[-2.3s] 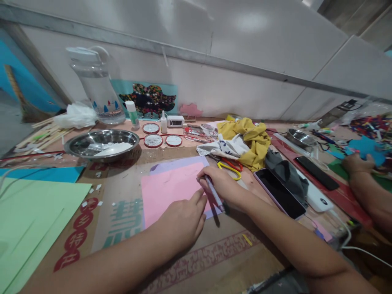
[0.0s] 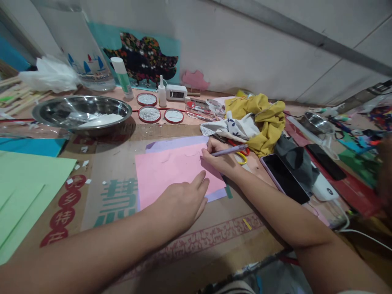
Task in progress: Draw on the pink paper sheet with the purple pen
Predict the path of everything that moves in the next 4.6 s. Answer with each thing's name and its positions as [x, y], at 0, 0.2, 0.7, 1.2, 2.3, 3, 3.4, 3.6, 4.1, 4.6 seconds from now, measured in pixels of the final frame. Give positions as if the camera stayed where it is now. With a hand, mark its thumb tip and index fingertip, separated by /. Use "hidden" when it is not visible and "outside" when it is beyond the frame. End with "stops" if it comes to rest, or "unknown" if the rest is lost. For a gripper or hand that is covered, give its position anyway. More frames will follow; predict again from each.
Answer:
purple pen: [225, 152] [226, 151] [226, 151] [225, 151] [224, 155] [234, 145] [225, 155] [223, 155] [234, 142] [234, 143]
right hand: [203, 150]/[212, 154] [203, 150]/[212, 154] [204, 151]/[212, 154] [204, 152]/[212, 155] [202, 157]/[211, 160] [208, 144]/[217, 151] [202, 156]/[212, 160] [201, 157]/[211, 160] [207, 143]/[217, 149] [208, 141]/[216, 149]

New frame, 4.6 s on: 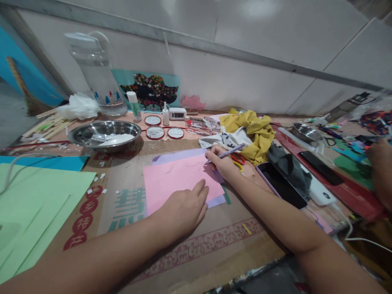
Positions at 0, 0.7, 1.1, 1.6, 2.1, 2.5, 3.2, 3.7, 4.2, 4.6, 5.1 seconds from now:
purple pen: [228, 153] [218, 163] [217, 164] [222, 159] [223, 164] [224, 168] [216, 185] [212, 178] [227, 162] [223, 165] [222, 165]
right hand: [205, 153]/[212, 159] [200, 166]/[209, 169] [198, 167]/[208, 170] [203, 161]/[211, 165] unknown

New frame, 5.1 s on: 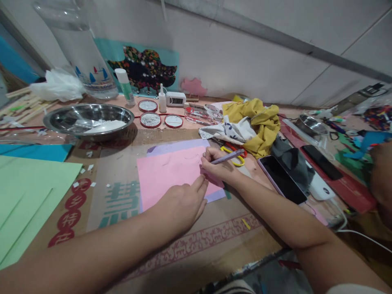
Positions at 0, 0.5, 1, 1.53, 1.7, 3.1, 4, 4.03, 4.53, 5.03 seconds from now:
purple pen: [224, 158] [224, 159] [224, 158] [228, 152] [227, 154] [231, 149] [226, 154] [227, 153] [229, 151] [231, 148]
pink paper sheet: [176, 176] [176, 176] [176, 176] [176, 176] [176, 176] [180, 174] [169, 148] [168, 146] [179, 146] [188, 163]
left hand: [203, 200]/[206, 183] [204, 200]/[206, 183] [205, 199]/[207, 183] [204, 199]/[206, 183] [204, 198]/[206, 182] [153, 155]/[151, 156] [125, 125]/[129, 126] [123, 123]/[127, 124] [135, 127]/[133, 129] [152, 146]/[153, 148]
right hand: [201, 159]/[210, 162] [202, 158]/[211, 162] [200, 159]/[209, 163] [203, 152]/[212, 158] [204, 153]/[213, 158] [211, 140]/[213, 150] [211, 140]/[208, 139] [212, 139]/[208, 139] unknown

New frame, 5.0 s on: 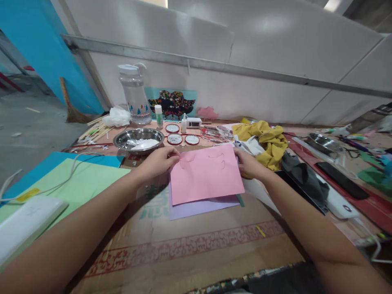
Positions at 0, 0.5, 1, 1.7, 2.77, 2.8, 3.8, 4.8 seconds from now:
purple pen: [241, 161] [243, 159] [234, 164] [234, 174] [202, 186] [201, 186] [196, 187] [207, 181]
pink paper sheet: [205, 173] [202, 181] [202, 181] [198, 177] [199, 183] [199, 183] [199, 183] [204, 187]
small gray-brown oval lump: hidden hidden hidden [216, 168] [186, 183] [185, 183] hidden [187, 177]
left hand: [179, 157]/[179, 160] [181, 165]/[180, 166] [181, 164]/[177, 166] [190, 198]/[194, 195] [181, 183]/[184, 166] [181, 186]/[184, 168] [182, 193]/[186, 171] [186, 175]/[183, 167]
right hand: [229, 158]/[234, 156] [228, 150]/[225, 153] [226, 158]/[225, 155] [217, 168]/[218, 167] [189, 182]/[186, 182] [189, 182]/[185, 183] [186, 182]/[181, 183] [191, 179]/[188, 180]

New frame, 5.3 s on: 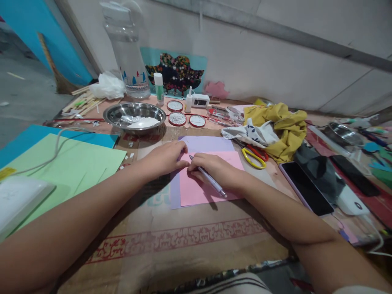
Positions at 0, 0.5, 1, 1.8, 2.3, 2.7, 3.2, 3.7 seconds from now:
purple pen: [209, 177] [210, 177] [221, 148] [215, 162] [215, 159] stops
small gray-brown oval lump: [189, 171] [190, 168] [204, 144] [207, 141] stops
left hand: [187, 161]/[185, 153] [187, 162]/[186, 154] [188, 159]/[178, 159] [182, 162]/[176, 160] stops
right hand: [194, 172]/[190, 175] [194, 171]/[190, 173] [207, 141]/[205, 141] [193, 157]/[202, 161] stops

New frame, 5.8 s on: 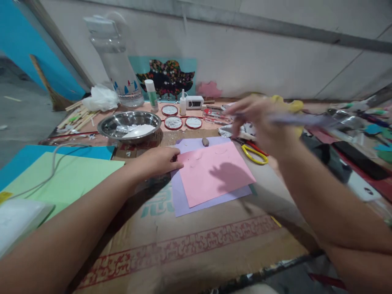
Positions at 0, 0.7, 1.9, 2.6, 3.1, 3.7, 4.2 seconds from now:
purple pen: hidden [218, 146] [201, 177] [210, 180] [204, 180] [243, 131] [219, 148]
left hand: [183, 164]/[175, 163] [205, 201]/[211, 184] [208, 205]/[208, 193] [209, 205]/[209, 190] [208, 205]/[208, 191] [210, 171]/[208, 168] [213, 168]/[208, 179]

